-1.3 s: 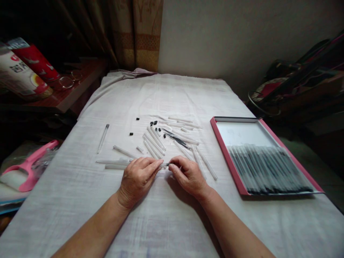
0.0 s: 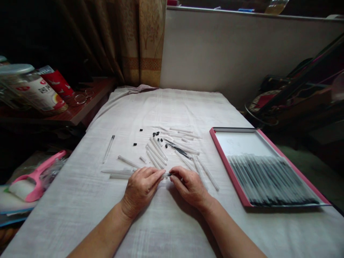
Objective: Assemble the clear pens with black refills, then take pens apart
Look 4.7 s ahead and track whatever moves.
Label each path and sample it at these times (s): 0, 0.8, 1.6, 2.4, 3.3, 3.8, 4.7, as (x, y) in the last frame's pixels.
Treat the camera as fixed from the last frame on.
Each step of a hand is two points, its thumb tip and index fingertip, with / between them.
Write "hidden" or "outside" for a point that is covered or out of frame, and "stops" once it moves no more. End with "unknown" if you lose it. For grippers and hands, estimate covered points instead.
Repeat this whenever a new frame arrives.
clear pen barrel: (166, 175) (163, 158) (111, 156) (153, 168) (165, 175) (164, 177) (243, 159)
black end plug: (169, 174) hidden (123, 172) hidden hidden hidden (238, 180)
clear pen cap: (142, 160) (142, 160) (142, 160) (181, 157) (175, 172) (172, 176) (251, 137)
left hand: (161, 178)/(166, 171) (159, 176)/(159, 171) (114, 150)/(117, 149) (153, 172)/(156, 165) (161, 181)/(165, 174) (161, 183)/(165, 178) (163, 180)/(167, 174)
right hand: (171, 177)/(168, 177) (183, 164)/(178, 178) (156, 155)/(156, 159) (180, 156)/(178, 149) (172, 173)/(171, 169) (170, 177)/(171, 177) (247, 141)/(244, 139)

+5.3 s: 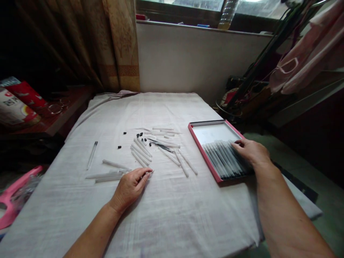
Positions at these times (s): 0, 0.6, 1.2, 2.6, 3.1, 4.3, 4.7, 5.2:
clear pen barrel: (169, 144) (167, 143) (155, 158) (135, 157) (137, 158) (138, 160) (141, 160) (142, 162)
black pen refill: hidden hidden hidden (160, 138) (155, 145) hidden hidden hidden
black end plug: (150, 144) (150, 144) (150, 144) (150, 144) (150, 144) (153, 152) (152, 158) (152, 159)
left hand: (148, 175)/(152, 172) (148, 175)/(153, 173) (146, 176)/(151, 168) (131, 165)/(135, 155) (132, 166)/(136, 157) (134, 167)/(139, 158) (135, 168)/(141, 159) (136, 169)/(141, 160)
right hand: (231, 145)/(234, 145) (171, 144)/(171, 146) (157, 157)/(155, 156) (173, 130)/(173, 131) (164, 137)/(165, 138) (152, 153)/(150, 151) (153, 162)/(151, 158) (155, 161)/(151, 161)

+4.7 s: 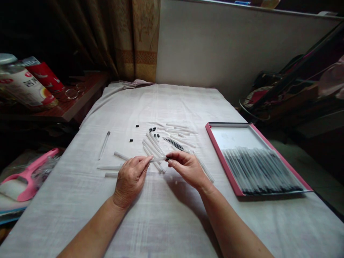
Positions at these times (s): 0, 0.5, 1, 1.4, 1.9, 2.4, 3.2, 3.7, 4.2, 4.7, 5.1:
clear pen barrel: (156, 159) (157, 161) (159, 162) (159, 162) (158, 162) (158, 162) (147, 158) (139, 161) (137, 158) (150, 163) (155, 166)
black end plug: (167, 158) (167, 159) (169, 162) (168, 162) (166, 162) (166, 161) (160, 166) (155, 170) hidden hidden hidden
clear pen cap: hidden hidden hidden hidden hidden hidden hidden hidden (155, 136) (170, 155) (174, 162)
left hand: (148, 165)/(154, 156) (148, 166)/(154, 158) (149, 167)/(155, 160) (148, 167)/(155, 160) (147, 167)/(154, 160) (147, 166)/(154, 160) (144, 159)/(146, 157) (133, 154)/(138, 157) (141, 157)/(147, 159) (152, 167)/(155, 159) (154, 172)/(157, 163)
right hand: (167, 162)/(165, 158) (169, 161)/(164, 161) (169, 163)/(169, 166) (169, 162)/(168, 169) (168, 162)/(166, 163) (168, 162)/(167, 167) (172, 157)/(168, 167) (164, 154)/(164, 168) (158, 140)/(154, 136) (170, 157)/(169, 155) (174, 164)/(170, 160)

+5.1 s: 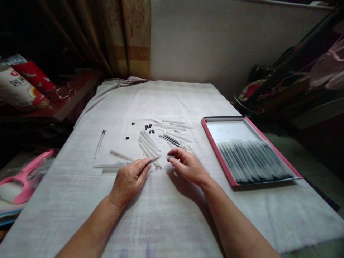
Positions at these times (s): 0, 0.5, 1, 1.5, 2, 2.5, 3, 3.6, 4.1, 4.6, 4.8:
clear pen barrel: (151, 162) (155, 163) (157, 166) (157, 166) (167, 152) (263, 148) hidden hidden hidden hidden hidden
clear pen barrel: hidden hidden hidden hidden hidden (193, 162) (193, 162) (192, 159) (141, 163) (135, 153) (139, 152)
clear pen cap: (170, 157) (166, 160) (164, 165) (164, 165) (181, 143) (258, 135) hidden hidden hidden hidden hidden
clear pen barrel: (110, 171) (110, 171) (110, 171) (110, 171) (110, 176) (107, 180) stops
left hand: (150, 167)/(153, 159) (150, 169)/(155, 162) (153, 172)/(157, 165) (153, 171)/(158, 164) (153, 167)/(156, 159) (150, 165)/(155, 159) (150, 164)/(154, 160) (143, 160)/(147, 156) (145, 163)/(148, 159) (137, 157)/(143, 156) (140, 158)/(145, 156)
right hand: (170, 159)/(166, 155) (170, 161)/(165, 158) (166, 168)/(161, 167) (164, 166)/(161, 164) (174, 147)/(174, 147) (253, 139)/(254, 132) (242, 138)/(244, 133) (187, 139)/(187, 139) (153, 168)/(151, 166) (179, 142)/(178, 143) (179, 142)/(177, 143)

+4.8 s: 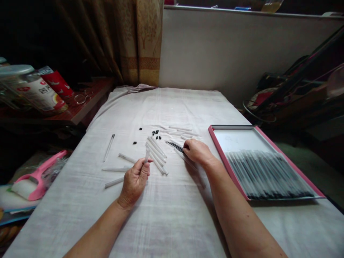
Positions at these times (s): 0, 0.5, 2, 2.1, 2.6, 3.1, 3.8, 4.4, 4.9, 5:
clear pen barrel: (147, 158) (149, 163) (150, 164) (149, 164) (148, 165) (158, 165) (163, 169) stops
black end plug: (160, 138) (160, 138) (160, 138) (160, 138) (160, 135) (172, 163) (169, 167) stops
left hand: (147, 164)/(152, 162) (151, 166)/(155, 163) (152, 167)/(155, 162) (152, 167)/(155, 162) (152, 168)/(156, 162) (157, 171)/(161, 164) (159, 176)/(164, 167) (159, 177)/(163, 170) stops
right hand: (185, 149)/(184, 150) (186, 143)/(184, 141) (165, 154)/(157, 151) (166, 146)/(161, 144) (160, 137)/(160, 136) (172, 162)/(169, 159) (171, 168)/(167, 167) (171, 169)/(169, 170) stops

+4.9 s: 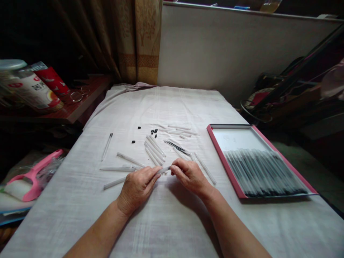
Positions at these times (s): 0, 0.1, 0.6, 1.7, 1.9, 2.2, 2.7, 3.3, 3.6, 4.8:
clear pen barrel: (163, 170) (164, 170) (164, 170) (155, 158) (146, 163) (140, 159) (147, 160) (157, 167) (160, 166) (162, 168)
black end plug: (170, 168) (171, 167) (170, 168) hidden hidden (159, 166) hidden hidden hidden hidden
clear pen cap: hidden hidden hidden hidden hidden hidden (183, 135) (174, 152) (168, 160) (167, 164)
left hand: (159, 176)/(163, 169) (159, 176)/(162, 169) (158, 176)/(162, 169) (151, 163)/(153, 161) (146, 159)/(148, 160) (138, 156)/(141, 157) (150, 161)/(153, 163) (158, 172)/(162, 165) (159, 173)/(163, 166) (160, 172)/(165, 169)
right hand: (171, 168)/(172, 173) (171, 169)/(171, 171) (171, 169)/(170, 171) (175, 163)/(172, 175) (166, 168)/(166, 182) (171, 153)/(172, 164) (181, 137)/(181, 136) (172, 153)/(174, 157) (170, 156)/(172, 158) (167, 162)/(167, 166)

